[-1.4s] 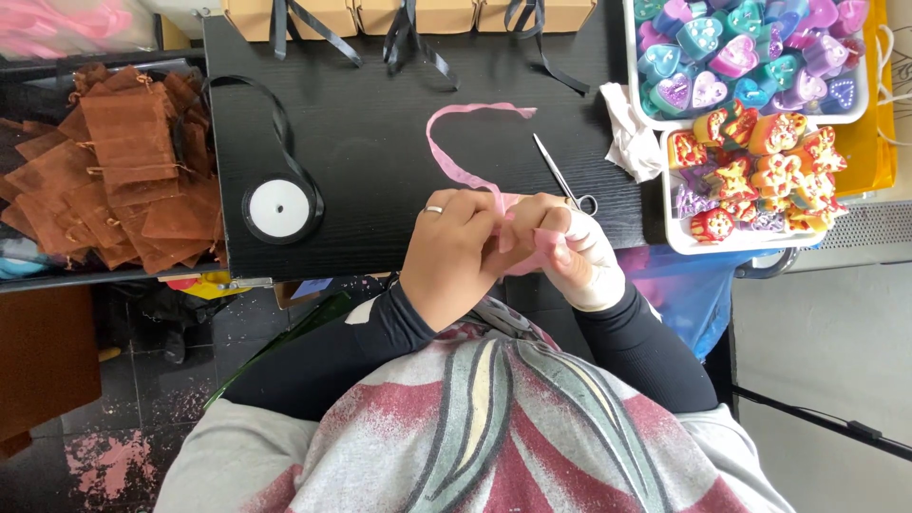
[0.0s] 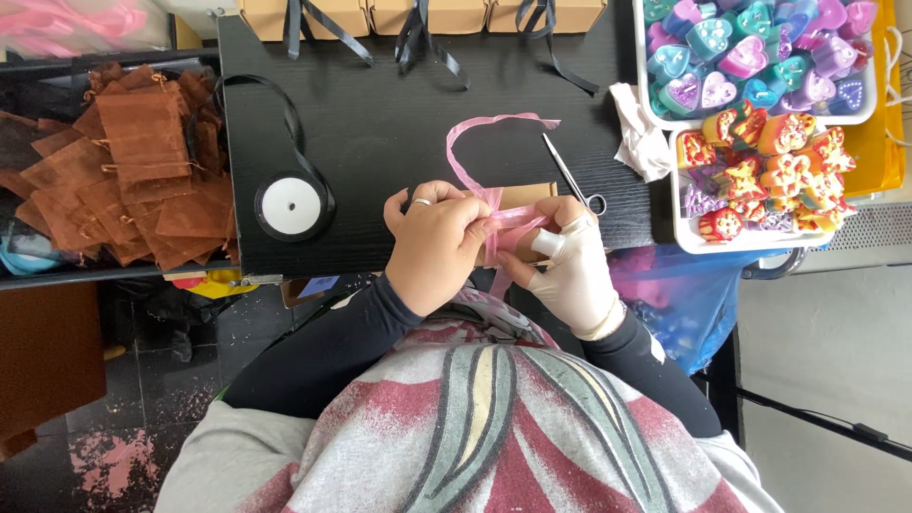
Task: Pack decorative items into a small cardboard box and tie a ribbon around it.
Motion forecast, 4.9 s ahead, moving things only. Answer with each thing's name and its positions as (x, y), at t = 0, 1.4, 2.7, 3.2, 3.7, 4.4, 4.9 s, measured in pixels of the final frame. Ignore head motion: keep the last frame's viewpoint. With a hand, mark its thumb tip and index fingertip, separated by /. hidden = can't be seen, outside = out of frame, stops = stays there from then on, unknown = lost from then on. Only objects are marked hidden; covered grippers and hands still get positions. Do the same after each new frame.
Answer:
closed small cardboard box: (506, 222) (480, 209) (497, 223) (499, 224) (490, 223) stops
sheer pink ribbon: (496, 217) (480, 198) (495, 220) (494, 218) (488, 222) (498, 217) (492, 227)
left hand: (496, 223)/(487, 222) (443, 235)/(425, 193) (374, 325)/(379, 294) (474, 244)/(450, 248) (459, 260)/(460, 267) (486, 231)/(512, 211) (489, 231)/(492, 228)
right hand: (505, 267)/(520, 253) (508, 230)/(539, 215) (537, 232)/(500, 213) (534, 233)/(499, 213) (528, 234)/(498, 218) (524, 235)/(511, 231) (529, 237)/(504, 214)

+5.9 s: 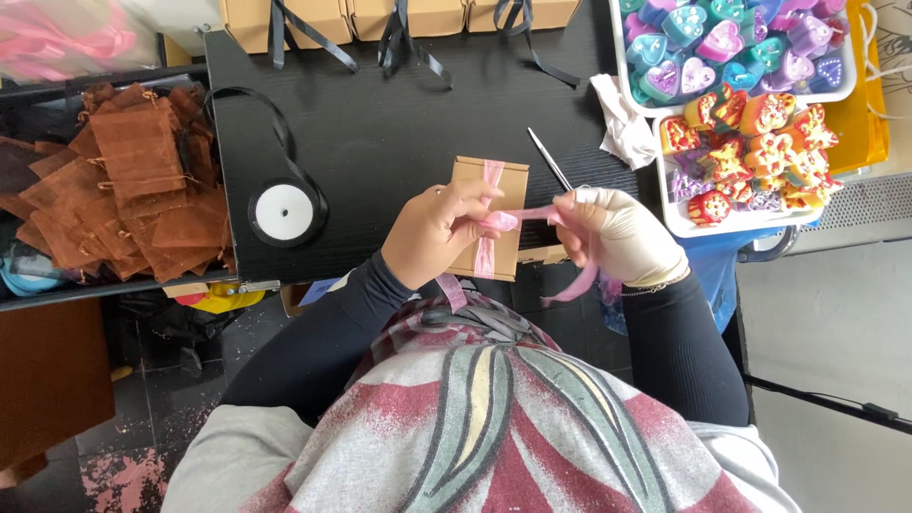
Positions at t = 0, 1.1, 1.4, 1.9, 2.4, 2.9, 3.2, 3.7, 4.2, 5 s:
closed small cardboard box: (486, 218) (478, 225) (483, 229) (481, 240) (476, 230) (480, 224) (469, 227) (470, 226) (465, 217) (457, 234)
sheer pink ribbon: (499, 221) (495, 227) (496, 236) (493, 234) (492, 236) (486, 228) (475, 233) (473, 233) (471, 221) (465, 244)
left hand: (496, 229)/(492, 205) (490, 230)/(500, 217) (495, 244)/(504, 235) (491, 230)/(484, 191) (487, 243)/(473, 207) (441, 221)/(414, 189) (410, 233)/(380, 209) (428, 235)/(422, 230) (411, 220)/(412, 229) (441, 266)/(417, 259)
right hand: (564, 200)/(558, 222) (515, 233)/(519, 229) (502, 228)/(519, 221) (499, 254)/(512, 216) (511, 229)/(517, 231) (528, 215)/(530, 222) (533, 212)/(533, 222) (504, 231)/(518, 228) (538, 202)/(536, 206) (519, 194)/(525, 198)

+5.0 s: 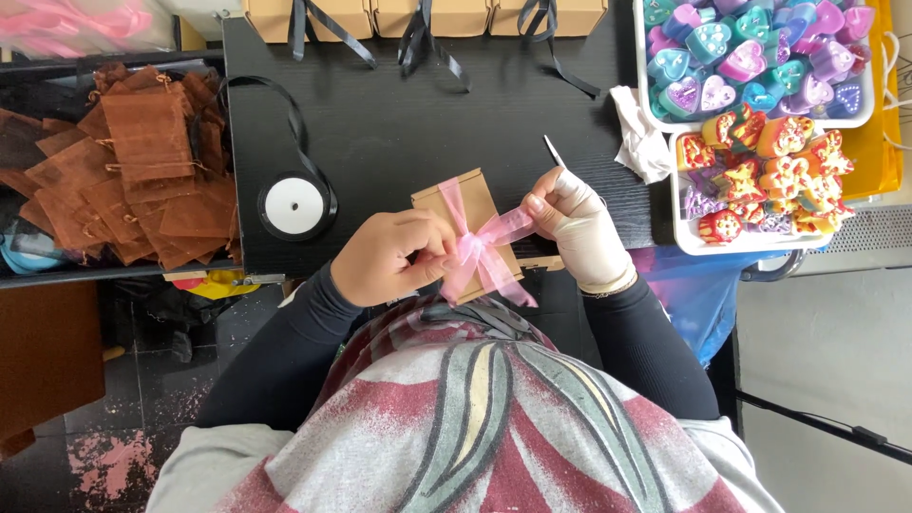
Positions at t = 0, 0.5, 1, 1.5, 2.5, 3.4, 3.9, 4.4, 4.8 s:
closed small cardboard box: (467, 235) (480, 230) (480, 226) (477, 220) (409, 163) (309, 65) stops
sheer pink ribbon: (475, 245) (488, 235) (487, 228) (484, 224) (418, 172) (315, 51) stops
left hand: (451, 267)/(426, 258) (461, 271)/(438, 259) (458, 251)/(436, 249) (446, 231)/(432, 247) (322, 238)/(310, 206) (320, 232)/(298, 196) (390, 239)/(381, 222) (443, 238)/(426, 209) (435, 232)/(422, 204)
right hand: (531, 198)/(536, 202) (541, 188)/(547, 192) (548, 180)/(549, 187) (565, 183)/(570, 188) (428, 225)/(389, 146) (332, 141)/(328, 63) (505, 276)/(514, 270) (494, 265)/(538, 242) (593, 325)/(598, 255)

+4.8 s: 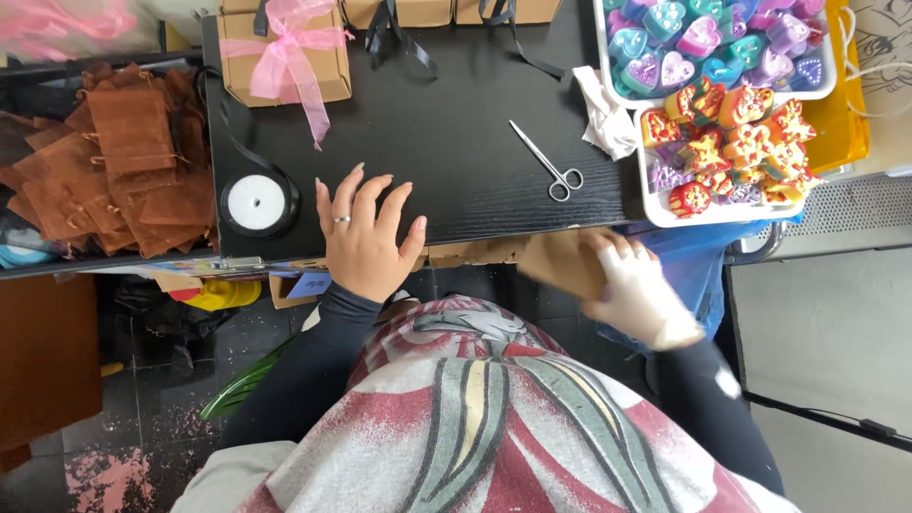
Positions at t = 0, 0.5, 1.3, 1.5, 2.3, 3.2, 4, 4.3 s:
open cardboard box with hinged lid: (564, 264) (581, 206) (450, 172) (442, 156) stops
clump of blue, black and white shredded paper: hidden hidden hidden hidden hidden (571, 281) (592, 267) (578, 266)
blue plastic bag: (684, 278) (684, 278) (684, 278) (684, 278) (655, 280) (626, 273) (644, 263) (644, 264)
left hand: (420, 217)/(406, 189) (373, 215)/(360, 212) (407, 193)/(366, 119) (398, 171)/(372, 98) (531, 309)/(542, 311) (546, 287)/(537, 274) (561, 293)/(565, 246) (550, 287)/(547, 265)
right hand: (586, 307)/(587, 235) (584, 315)/(573, 202) (480, 265)/(474, 231) (543, 246)/(540, 246) (635, 267)/(626, 277) (587, 311)/(608, 273) (607, 282)/(619, 274) (588, 270)/(585, 263)

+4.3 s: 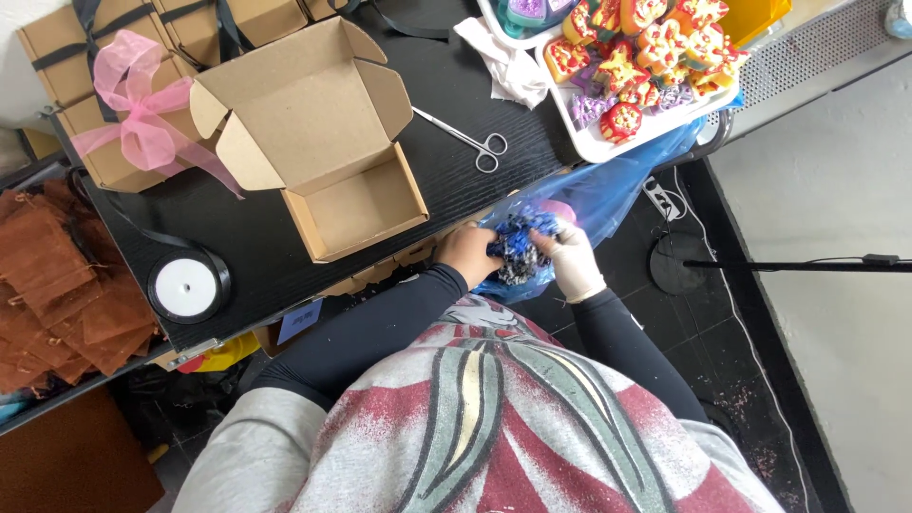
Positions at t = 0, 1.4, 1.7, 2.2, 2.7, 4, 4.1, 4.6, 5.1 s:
clump of blue, black and white shredded paper: (523, 232) (733, 191) (609, 217) (556, 207) (551, 213) (597, 198) (609, 192) (613, 192) (810, 204)
blue plastic bag: (573, 219) (548, 217) (544, 220) (545, 219) (555, 212) (540, 221) (538, 220) (542, 219) (550, 216)
left hand: (502, 262)/(494, 239) (483, 251)/(475, 238) (492, 253)/(489, 225) (509, 242)/(504, 236) (533, 257)/(519, 224) (519, 251)/(512, 238) (523, 260)/(521, 231) (519, 245)/(515, 240) (493, 249)/(486, 251)
right hand: (530, 236)/(527, 228) (773, 195)/(736, 173) (646, 215)/(604, 203) (593, 210)/(575, 183) (577, 217)/(572, 193) (611, 194)/(579, 188) (623, 193)/(588, 184) (636, 188)/(605, 179) (864, 217)/(807, 192)

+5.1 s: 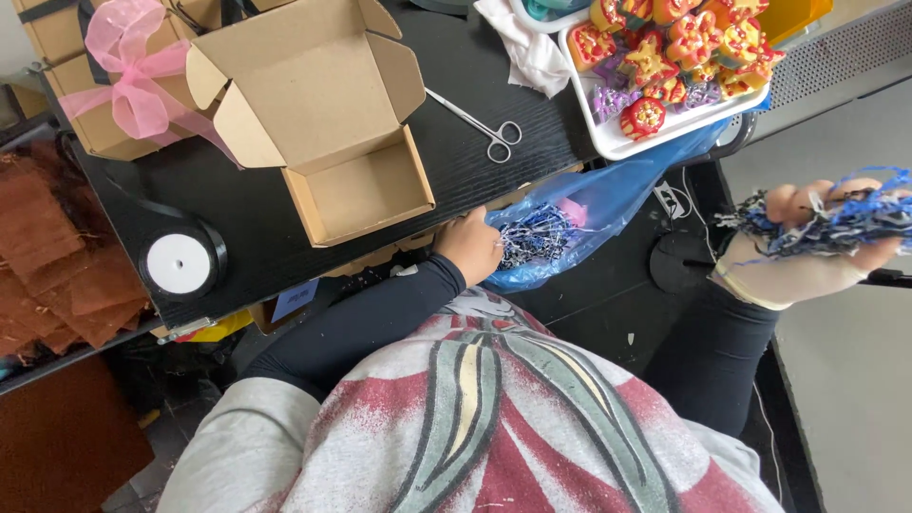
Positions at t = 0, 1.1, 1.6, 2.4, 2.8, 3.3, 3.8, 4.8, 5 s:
open cardboard box with hinged lid: (345, 151) (345, 151) (345, 151) (345, 151) (345, 151) (352, 150) (352, 183) (333, 190) (338, 192)
clump of blue, black and white shredded paper: (834, 221) (570, 228) (572, 259) (359, 313) (341, 316) (292, 254) (371, 222) (359, 221) (361, 210)
blue plastic bag: (570, 222) (581, 217) (579, 242) stops
left hand: (500, 247)/(492, 248) (505, 259)/(505, 242) (523, 236)/(538, 241) (342, 251)/(369, 246) (319, 280)/(368, 246) (296, 269)/(279, 219) (376, 237)/(385, 212) (364, 296)/(342, 251) (400, 293)/(375, 238)
right hand: (888, 237)/(829, 208) (574, 231)/(556, 220) (619, 250)/(586, 253) (359, 302)/(315, 292) (333, 329)/(312, 314) (403, 233)/(405, 191) (420, 253)/(418, 238) (413, 289)/(395, 211) (406, 297)/(389, 224)

